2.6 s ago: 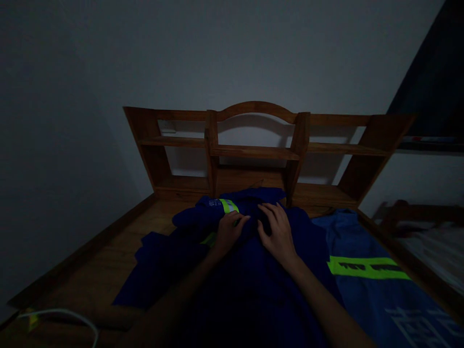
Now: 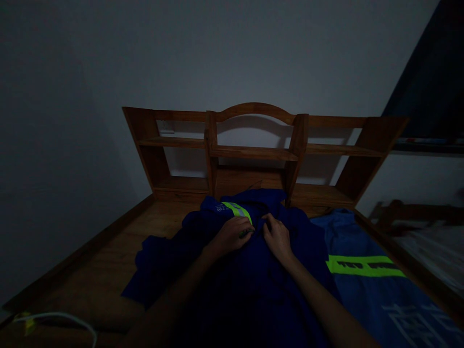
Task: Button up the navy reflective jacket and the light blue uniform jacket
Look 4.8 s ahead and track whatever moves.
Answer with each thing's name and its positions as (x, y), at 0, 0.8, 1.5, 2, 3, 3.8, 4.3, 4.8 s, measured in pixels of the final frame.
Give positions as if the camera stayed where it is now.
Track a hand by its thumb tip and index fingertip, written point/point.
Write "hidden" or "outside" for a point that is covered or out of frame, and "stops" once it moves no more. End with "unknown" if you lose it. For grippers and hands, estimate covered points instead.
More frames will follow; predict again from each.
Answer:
navy reflective jacket: (244, 265) (244, 265) (245, 266) (245, 267) (245, 265) (233, 249) (162, 201) (150, 215)
left hand: (252, 234)/(255, 233) (250, 231)/(255, 229) (252, 235)/(256, 233) (253, 235)/(259, 233) (232, 210)/(236, 208) (218, 228)/(208, 205) unknown
right hand: (267, 224)/(262, 219) (266, 225)/(262, 219) (263, 226)/(261, 222) (264, 225)/(262, 221) (285, 214)/(279, 219) (254, 224)/(243, 211) (113, 193)/(84, 158) (228, 255)/(215, 252)

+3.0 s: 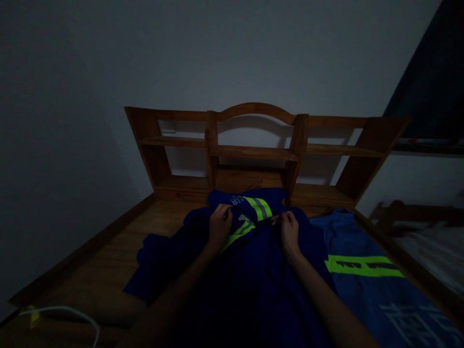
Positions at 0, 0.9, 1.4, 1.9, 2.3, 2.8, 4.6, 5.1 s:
navy reflective jacket: (244, 263) (233, 247) (167, 199) (153, 213) (153, 209) (148, 193) stops
light blue uniform jacket: (379, 286) (379, 286) (379, 286) (379, 286) (379, 286) (375, 290) (194, 271) (210, 238)
left hand: (232, 209)/(236, 207) (217, 227)/(208, 203) unknown
right hand: (284, 213)/(279, 218) (254, 222)/(243, 210) (115, 191)/(88, 157) (227, 252)/(214, 250) (315, 245)/(310, 235) (299, 226)/(288, 217) (314, 256)/(309, 246) (265, 232)/(261, 227)

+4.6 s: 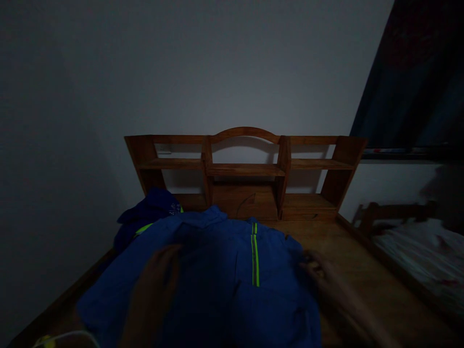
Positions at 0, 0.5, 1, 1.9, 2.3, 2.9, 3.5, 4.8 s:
light blue uniform jacket: (214, 285) (216, 252) (218, 238) (218, 242) (217, 241) (217, 242) (217, 243) (228, 247)
left hand: (182, 261)/(185, 246) (259, 246)/(257, 240) (255, 241)/(256, 239) (253, 242)/(254, 238) (256, 242)/(256, 239) (258, 244)/(257, 238) (257, 243)/(259, 240) (256, 241)/(255, 240)
right hand: (305, 262)/(300, 253) (262, 244)/(258, 239) (260, 242)/(260, 239) (262, 242)/(259, 241) (261, 241)/(259, 239) (265, 241)/(260, 240) (265, 243)/(259, 241) (262, 238)/(260, 236)

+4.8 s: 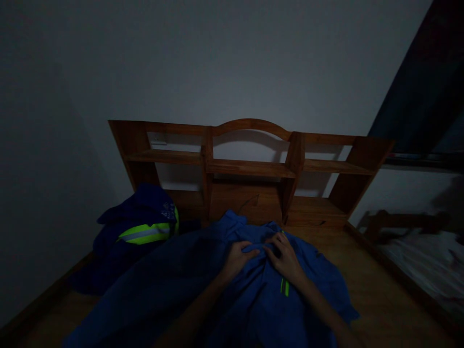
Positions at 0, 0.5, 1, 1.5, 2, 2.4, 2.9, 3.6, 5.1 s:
light blue uniform jacket: (236, 286) (236, 287) (236, 286) (236, 286) (237, 287) (237, 286) (237, 286) (251, 279) (254, 281)
right hand: (267, 247)/(264, 245) (267, 254)/(265, 250) (267, 253)/(264, 248) (267, 254)/(263, 248) (267, 255)/(261, 251) (264, 254)/(262, 250) (268, 250)/(262, 245) (282, 243)/(278, 226) (263, 253)/(258, 243)

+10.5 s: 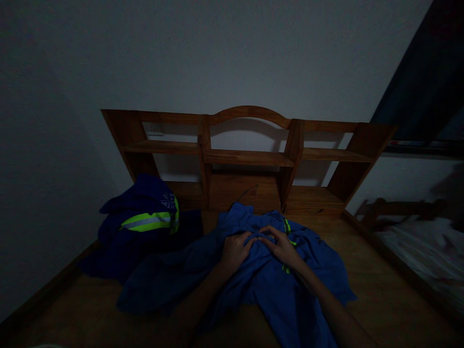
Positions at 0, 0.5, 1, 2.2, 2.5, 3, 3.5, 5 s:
left hand: (255, 239)/(256, 238) (257, 243)/(257, 238) (251, 235)/(245, 232) (252, 234)/(254, 235) (258, 240)/(257, 236) (258, 241)/(257, 238) (256, 243)/(256, 239) (255, 237)/(253, 233)
right hand: (262, 238)/(259, 232) (261, 239)/(261, 236) (279, 224)/(277, 221) (263, 234)/(260, 232) (263, 235)/(261, 232) stops

